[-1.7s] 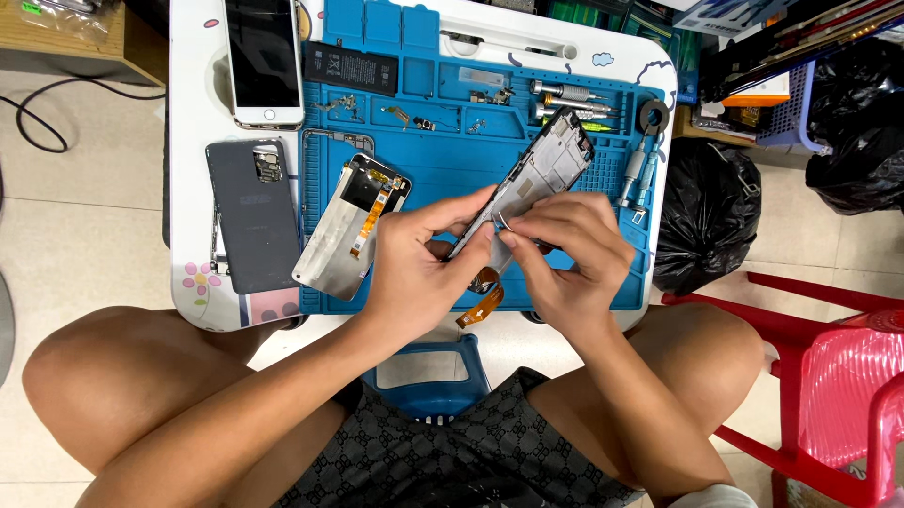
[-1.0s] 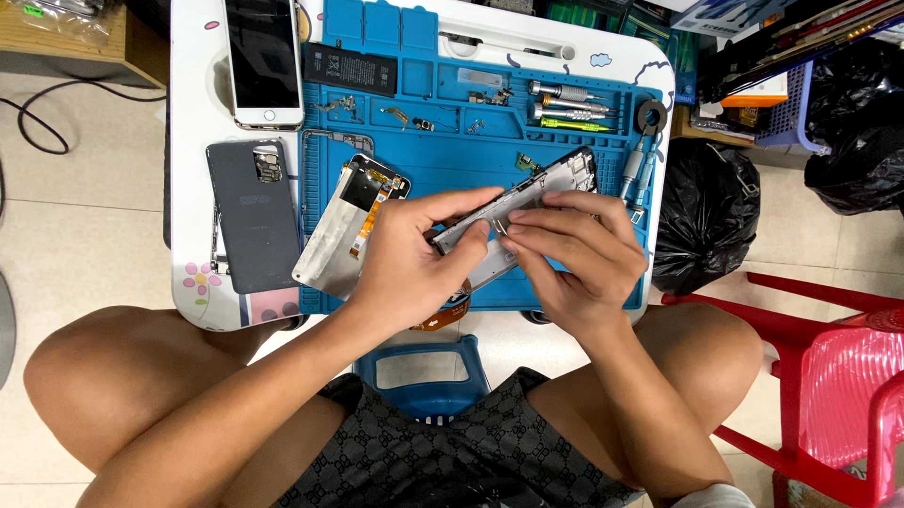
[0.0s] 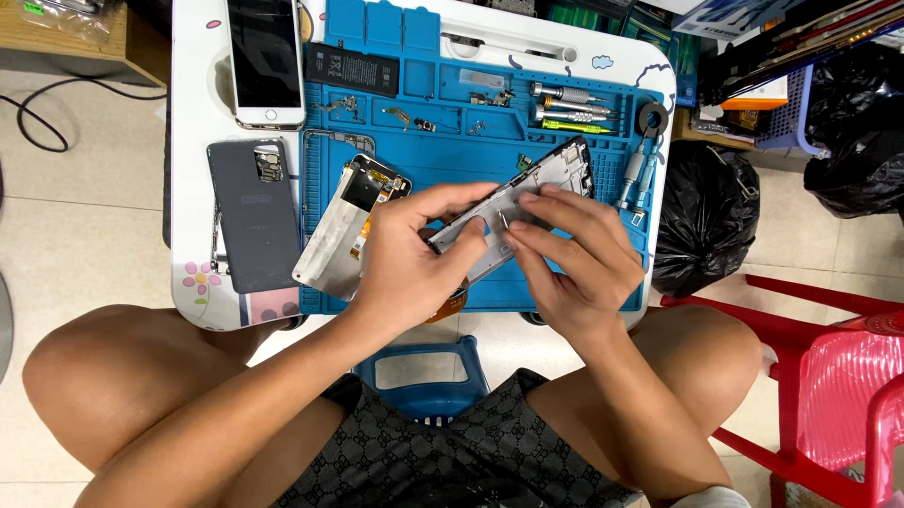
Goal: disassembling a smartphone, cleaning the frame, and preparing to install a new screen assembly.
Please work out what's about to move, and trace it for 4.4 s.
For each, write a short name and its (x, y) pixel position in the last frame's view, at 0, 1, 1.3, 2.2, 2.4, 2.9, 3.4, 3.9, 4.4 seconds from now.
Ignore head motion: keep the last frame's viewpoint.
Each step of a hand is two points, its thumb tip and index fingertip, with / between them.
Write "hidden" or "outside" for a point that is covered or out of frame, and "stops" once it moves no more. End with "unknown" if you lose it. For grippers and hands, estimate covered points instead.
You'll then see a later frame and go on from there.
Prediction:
silver phone midframe with orange flex cable: (511, 210) (507, 216) (515, 217) (508, 210) (507, 209) (503, 205) (511, 238) (504, 244) (504, 244)
curved metal tweezers: (514, 233) (513, 239) (515, 241) (505, 234) (506, 230) (554, 232) (548, 238) (530, 247) (520, 250)
left hand: (478, 217)/(499, 184) (479, 223)/(501, 190) (480, 224)/(502, 189) (476, 222)/(495, 189) (480, 223)/(498, 190) (471, 217)/(475, 163) (485, 254)/(495, 235) (490, 217)/(508, 219) (488, 226)/(496, 235)
right hand: (509, 222)/(505, 226) (507, 228)/(505, 233) (506, 232)/(508, 238) (503, 225)/(499, 232) (504, 224)/(501, 228) (531, 214)/(531, 214) (523, 228)/(533, 226) (532, 232)/(532, 262) (523, 234)/(529, 275)

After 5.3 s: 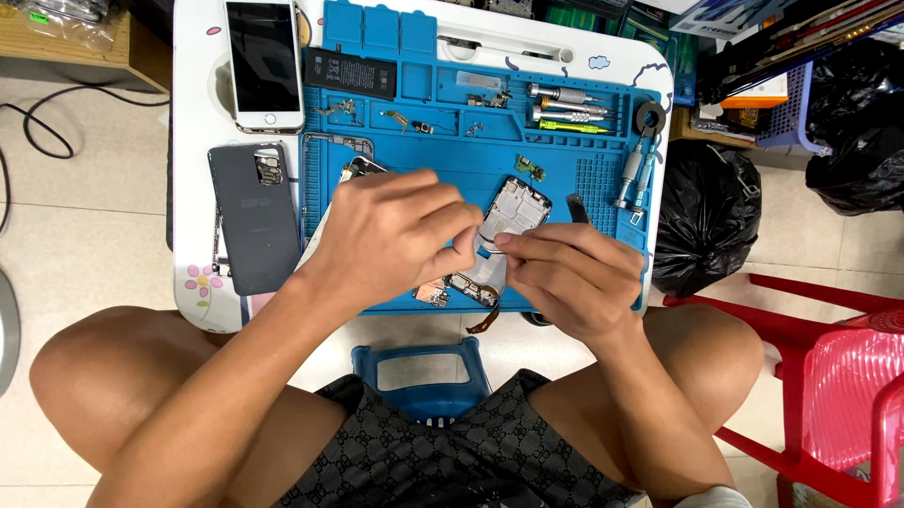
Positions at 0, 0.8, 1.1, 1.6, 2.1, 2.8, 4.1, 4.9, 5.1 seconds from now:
silver phone midframe with orange flex cable: (501, 240) (501, 240) (501, 240) (501, 240) (504, 244) (492, 208) (486, 193) stops
curved metal tweezers: (508, 253) (582, 195) (590, 207) (535, 246) (548, 239) (547, 224) (486, 247) stops
left hand: (469, 209)/(457, 233) (477, 215)/(473, 231) (487, 221)/(487, 236) (479, 228)/(471, 239) (476, 219)/(451, 236) (461, 182)/(514, 203) (455, 178)/(495, 194) (455, 201)/(463, 188) (461, 205)/(463, 185)
right hand: (503, 240)/(515, 278) (576, 191)/(580, 191) (569, 191)/(573, 190) (527, 250)/(535, 276) (536, 241)/(550, 272) (518, 216)/(518, 239) (484, 240)/(479, 237) stops

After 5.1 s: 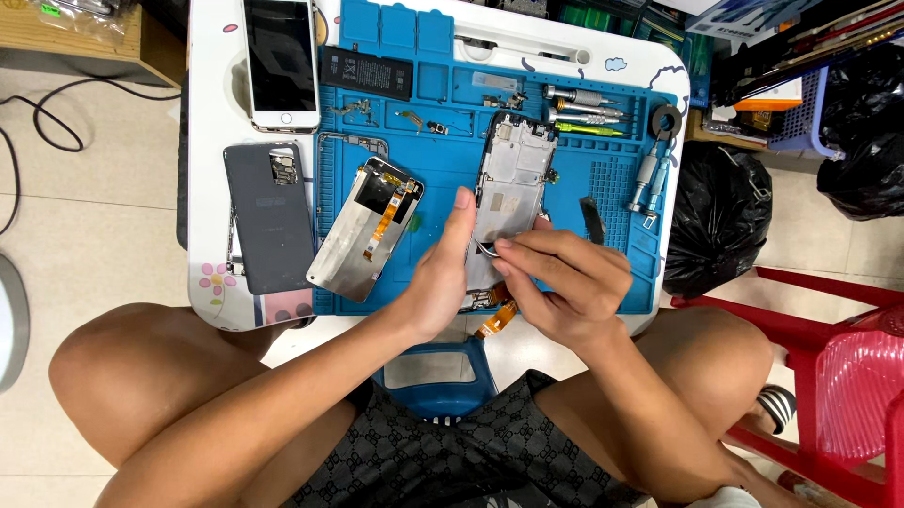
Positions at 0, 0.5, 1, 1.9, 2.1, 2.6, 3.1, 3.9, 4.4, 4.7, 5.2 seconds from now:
silver phone midframe with orange flex cable: (507, 206) (513, 210) (511, 208) (511, 206) (497, 193) (478, 173) (476, 172) (483, 179) stops
curved metal tweezers: (501, 255) (504, 262) (504, 258) (581, 230) (606, 213) (560, 218) (536, 237) (529, 239) (529, 243) (532, 241) (535, 239)
left hand: (481, 211)/(479, 189) (468, 204)/(482, 199) (474, 205)/(483, 192) (463, 172)/(551, 216) (447, 166)/(539, 187) (422, 154)/(521, 167) (423, 155)/(518, 166) (434, 172)/(501, 156) (430, 173)/(512, 168) (429, 163)/(521, 172) (429, 165)/(518, 170)
right hand: (502, 247)/(497, 249) (506, 253)/(500, 255) (502, 248)/(496, 250) (583, 227)/(569, 213) (627, 214)/(586, 198) (565, 211)/(546, 210) (521, 224)/(518, 218) (519, 229)/(511, 228) (519, 230)/(511, 229) (526, 227)/(517, 228) (526, 226)/(522, 223)

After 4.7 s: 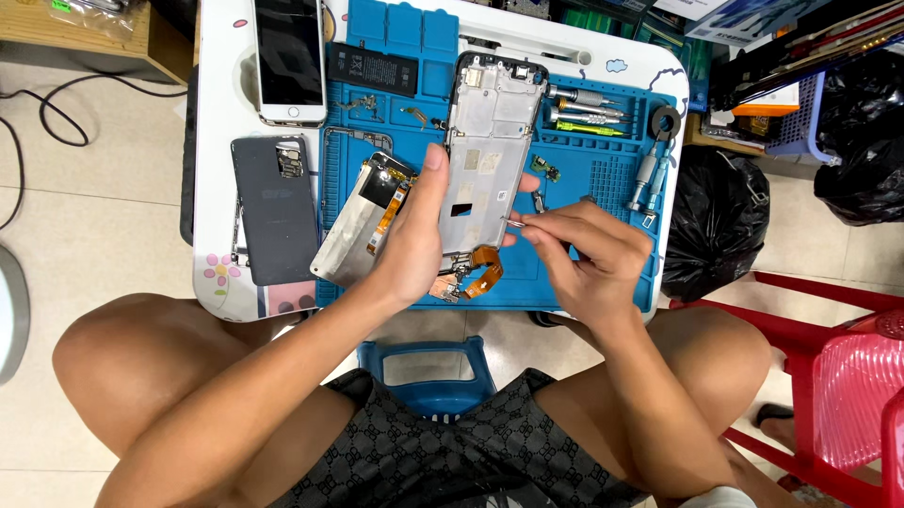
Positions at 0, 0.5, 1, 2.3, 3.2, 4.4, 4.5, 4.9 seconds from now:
silver phone midframe with orange flex cable: (486, 164) (485, 161) (483, 167) (475, 170) (468, 158) stops
left hand: (432, 150)/(521, 162) (431, 151)/(518, 161) (439, 162)/(506, 154) (429, 163)/(495, 146) (419, 146)/(506, 151) (416, 152)/(506, 156) (415, 150)/(505, 154) (420, 150)/(505, 148)

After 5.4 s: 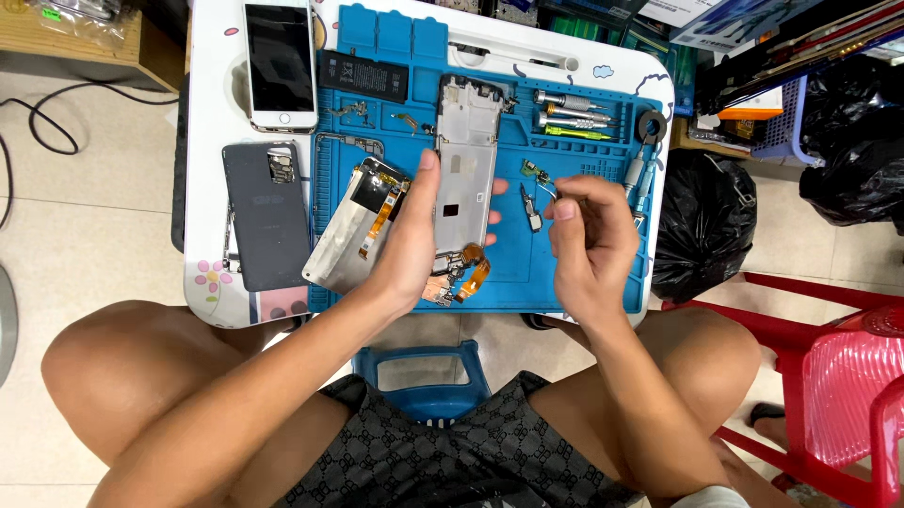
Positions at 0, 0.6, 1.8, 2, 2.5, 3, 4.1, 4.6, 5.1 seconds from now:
silver phone midframe with orange flex cable: (465, 175) (494, 217) (472, 195) (476, 199) (481, 201) (483, 208) (479, 200) (488, 177) (503, 183)
curved metal tweezers: (562, 199) (598, 207) (567, 212) (546, 218) (542, 210) (528, 213) (558, 197) (561, 210) (567, 220)
left hand: (432, 155)/(491, 161) (507, 201)/(497, 197) (468, 172)/(500, 167) (466, 176)/(506, 168) (481, 191)/(494, 176) (483, 196)/(497, 178) (505, 206)/(475, 156) (474, 181)/(461, 140) (481, 183)/(473, 151)
right hand: (568, 201)/(558, 186) (591, 197)/(587, 192) (539, 199)/(542, 200) (517, 206)/(512, 204) (544, 202)/(527, 199) (523, 203)/(507, 199) (550, 185)/(543, 179) (532, 187)/(535, 191) (524, 201)/(521, 219)

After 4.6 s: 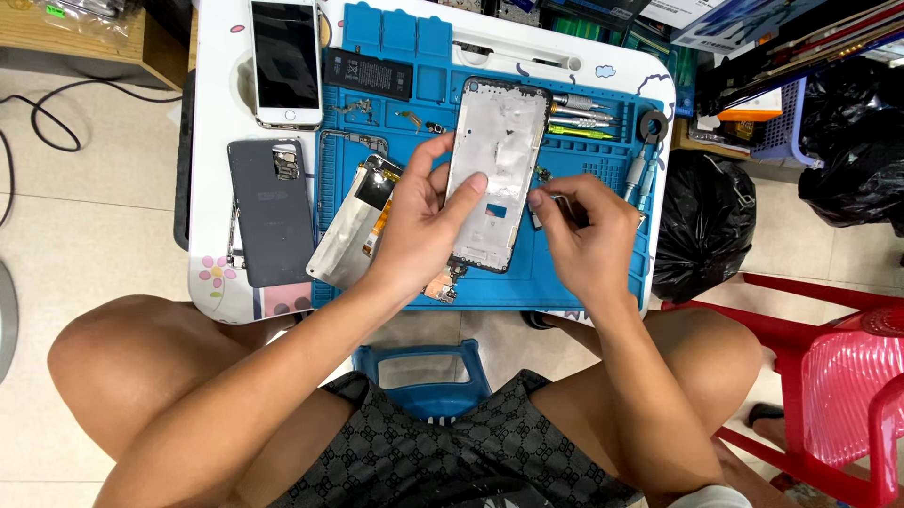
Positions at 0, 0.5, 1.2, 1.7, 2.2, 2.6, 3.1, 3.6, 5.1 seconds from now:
silver phone midframe with orange flex cable: (493, 175) (508, 181) (510, 190) (500, 190) (489, 182) (500, 191) stops
curved metal tweezers: (565, 209) (571, 219) (572, 214) (566, 208) (552, 194) (525, 202) stops
left hand: (480, 180)/(467, 139) (487, 181)/(479, 149) (464, 152)/(474, 153) (490, 167)/(507, 178) (479, 188)/(490, 168) (492, 210)/(502, 196) (499, 210)/(508, 200) stops
right hand: (537, 185)/(539, 190) (528, 200)/(526, 218) (537, 201)/(539, 235) (529, 198)/(524, 212) (549, 198)/(550, 160) (523, 201)/(523, 190) (524, 204)/(522, 196) (531, 203)/(527, 193) (531, 197)/(523, 193)

